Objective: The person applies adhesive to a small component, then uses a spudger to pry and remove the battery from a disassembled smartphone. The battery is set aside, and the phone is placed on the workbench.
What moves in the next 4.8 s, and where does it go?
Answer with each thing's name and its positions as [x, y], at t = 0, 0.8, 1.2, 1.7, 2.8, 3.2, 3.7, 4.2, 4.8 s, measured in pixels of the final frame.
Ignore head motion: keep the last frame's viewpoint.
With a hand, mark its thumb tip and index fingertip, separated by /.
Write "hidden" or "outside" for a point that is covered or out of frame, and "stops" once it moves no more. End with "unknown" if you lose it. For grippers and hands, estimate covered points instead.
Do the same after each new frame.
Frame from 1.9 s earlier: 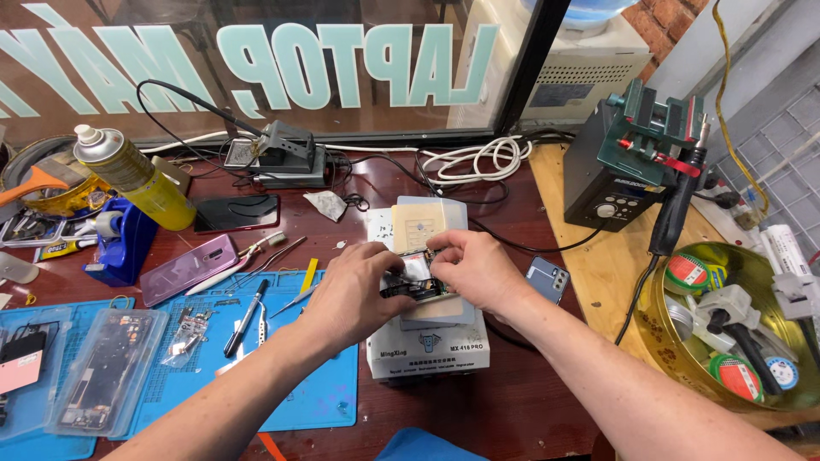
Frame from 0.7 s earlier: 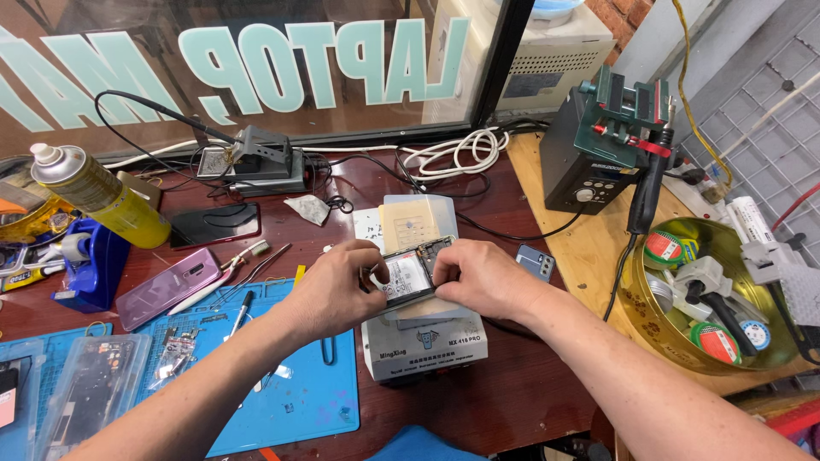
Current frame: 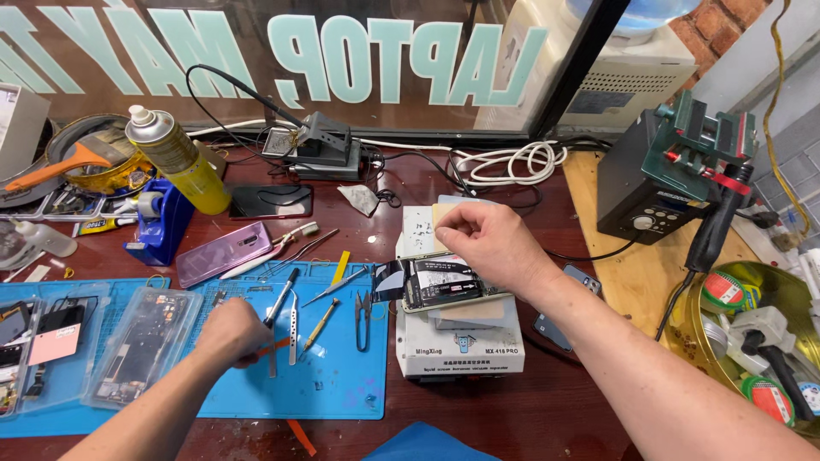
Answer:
disassembled smartphone: [451, 280] [451, 280] [451, 280] [451, 280] [467, 271] [465, 271] [466, 271] [463, 269] [467, 274]
flat metal spudger: hidden hidden [403, 205] [468, 193] [489, 220] [484, 222] [485, 223] [466, 231] [468, 218]
left hand: [266, 339]/[256, 347] [270, 344]/[266, 338] [383, 241]/[394, 238] [432, 223]/[443, 221] [440, 303]/[440, 241] [438, 297]/[440, 248] stops
right hand: [439, 233]/[440, 234] [449, 222]/[450, 223] [437, 207]/[429, 198] [467, 191]/[452, 196] [482, 224]/[478, 223] [477, 227]/[473, 226] [477, 231]/[473, 230] [460, 240]/[458, 236] [461, 228]/[454, 223]

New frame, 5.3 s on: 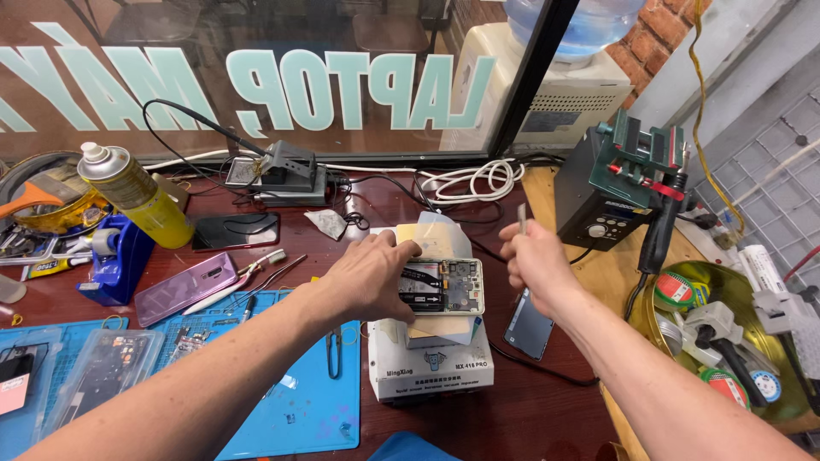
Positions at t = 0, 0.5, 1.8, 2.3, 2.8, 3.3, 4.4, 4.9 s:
disassembled smartphone: [433, 286] [428, 287] [416, 248] [415, 250] [412, 243] stops
flat metal spudger: [523, 230] [500, 266] [461, 256] [470, 240] [465, 240] [442, 224] hidden hidden
left hand: [405, 323]/[411, 254] [412, 272]/[411, 266] [428, 259]/[443, 263] [433, 252]/[444, 262] [443, 248]/[453, 260] [434, 246]/[447, 257] [445, 271]/[451, 270] [444, 264]/[450, 256]
right hand: [513, 243]/[502, 234] [480, 276]/[476, 273] [435, 277]/[432, 262] [455, 254]/[447, 242] [450, 255]/[444, 245] [431, 241]/[432, 228] [425, 239]/[444, 231] [430, 229]/[428, 229]

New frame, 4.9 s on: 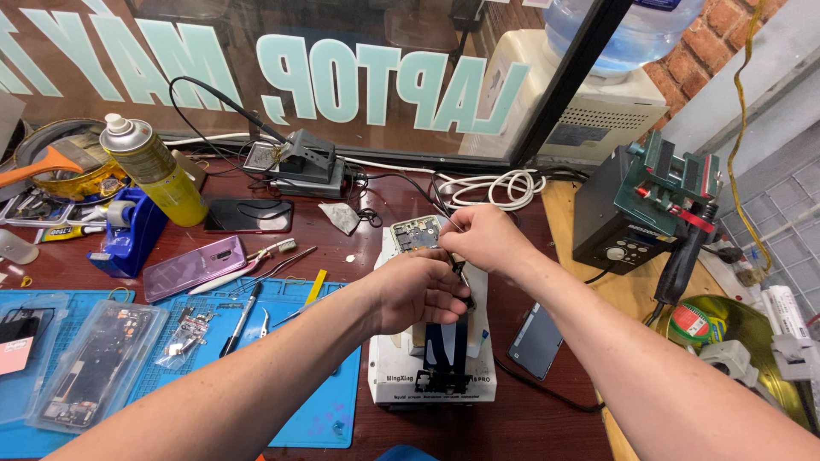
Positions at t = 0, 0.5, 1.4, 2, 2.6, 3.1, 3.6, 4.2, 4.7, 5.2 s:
disassembled smartphone: [427, 252] [428, 264] [428, 264] [428, 264] [402, 278] [439, 273] stops
flat metal spudger: hidden [418, 155] [202, 265] [191, 223] [409, 239] [564, 251] [549, 267] [542, 265] [537, 259] [524, 263]
small translucent dropper bottle: [14, 247] [14, 247] outside [44, 219] [438, 231] [531, 257] [519, 272] [511, 270] [516, 272] [503, 284]
left hand: [455, 279]/[462, 271] [378, 232]/[375, 230] [16, 238]/outside [70, 200]/[89, 220] [387, 242]/[389, 242] [424, 263]/[425, 247] [439, 281]/[454, 248] [441, 287]/[440, 273] [438, 289]/[437, 279] [434, 289]/[434, 282]
right hand: [444, 240]/[442, 239] [417, 156]/[406, 160] [201, 239]/[195, 250] [170, 209]/[171, 224] [470, 215]/[456, 223] [545, 243]/[540, 250] [529, 260]/[524, 266] [517, 260]/[515, 268] [500, 264]/[516, 274] [485, 275]/[512, 279]

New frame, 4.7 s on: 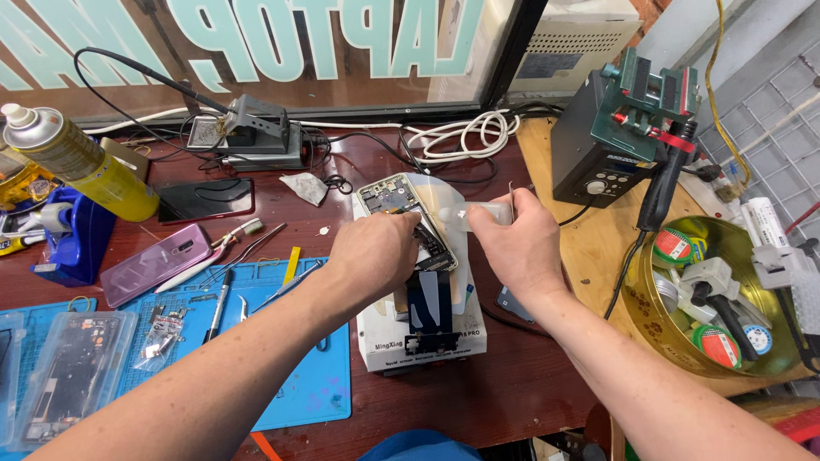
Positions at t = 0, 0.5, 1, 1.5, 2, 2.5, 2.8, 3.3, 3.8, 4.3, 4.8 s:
flat metal spudger: [511, 199] [497, 204] [525, 217] [461, 198] [482, 189] [463, 192] [456, 187] [456, 183] [452, 194] [420, 205] [429, 200]
small translucent dropper bottle: [488, 214] [478, 227] [493, 240] [419, 189] [287, 213] stops
left hand: [413, 244]/[410, 235] [409, 245]/[408, 238] [410, 244]/[406, 238] [412, 178]/[413, 177] [300, 213]/[277, 198] [298, 213]/[280, 212] [394, 230]/[387, 214] [405, 201]/[408, 192] [400, 266]/[395, 253] [402, 266]/[362, 204] [402, 268]/[364, 216]
right hand: [473, 210]/[492, 218] [459, 222]/[487, 223] [487, 237]/[510, 246] [444, 180]/[436, 196] [490, 150]/[468, 184] [461, 183]/[449, 191] [458, 177]/[444, 185] [448, 175]/[438, 179] [444, 192]/[436, 193] [415, 204]/[418, 206] [410, 205]/[411, 203]

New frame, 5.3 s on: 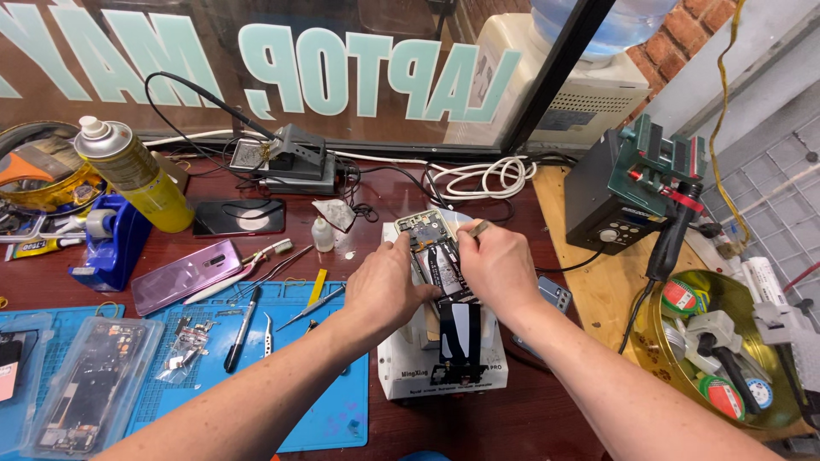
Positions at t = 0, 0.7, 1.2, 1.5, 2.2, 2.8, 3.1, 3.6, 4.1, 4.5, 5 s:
disassembled smartphone: [434, 259] [441, 260] [442, 262] [443, 262] [447, 263] [447, 264] [449, 263] [447, 263] [450, 264] [452, 265] [444, 264]
flat metal spudger: [474, 232] [490, 227] [477, 221] [491, 229] [498, 238] [495, 236] [497, 244] [496, 239] [498, 246] [524, 259] [499, 269]
left hand: [438, 297]/[404, 252] [437, 296]/[407, 249] [438, 299]/[407, 252] [440, 299]/[407, 256] [444, 299]/[411, 262] [444, 300]/[410, 263] [443, 299]/[413, 255] [440, 298]/[409, 260] [444, 301]/[411, 266] [446, 300]/[414, 265] [443, 303]/[463, 268]
right hand: [464, 234]/[460, 235] [474, 227]/[468, 233] [469, 226]/[472, 234] [481, 225]/[471, 234] [490, 230]/[474, 239] [483, 238]/[475, 249] [492, 237]/[478, 245] [486, 243]/[483, 256] [489, 247]/[482, 253] [511, 252]/[499, 258] [488, 268]/[484, 270]

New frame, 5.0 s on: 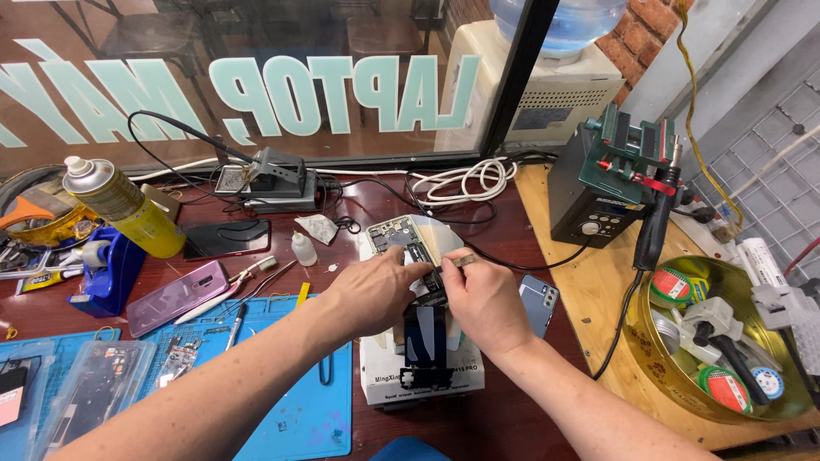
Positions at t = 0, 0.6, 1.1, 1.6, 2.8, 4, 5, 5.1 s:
disassembled smartphone: [410, 262] [408, 265] [409, 260] [406, 259] [417, 262] [420, 262] [429, 262] [429, 263]
flat metal spudger: [459, 262] [454, 251] [455, 234] [436, 235] [461, 244] [453, 253] stops
left hand: [409, 301]/[429, 266] [404, 296]/[428, 251] [409, 296]/[430, 263] [410, 296]/[424, 271] [444, 280]/[392, 233] [457, 294]/[408, 251] [461, 309]/[426, 245] [462, 309]/[426, 245]
right hand: [447, 262]/[445, 265] [443, 251]/[448, 260] [443, 229]/[438, 236] [427, 234]/[430, 240] [464, 233]/[468, 231] [463, 256]/[467, 255] [469, 257]/[462, 252] [466, 261]/[468, 256]

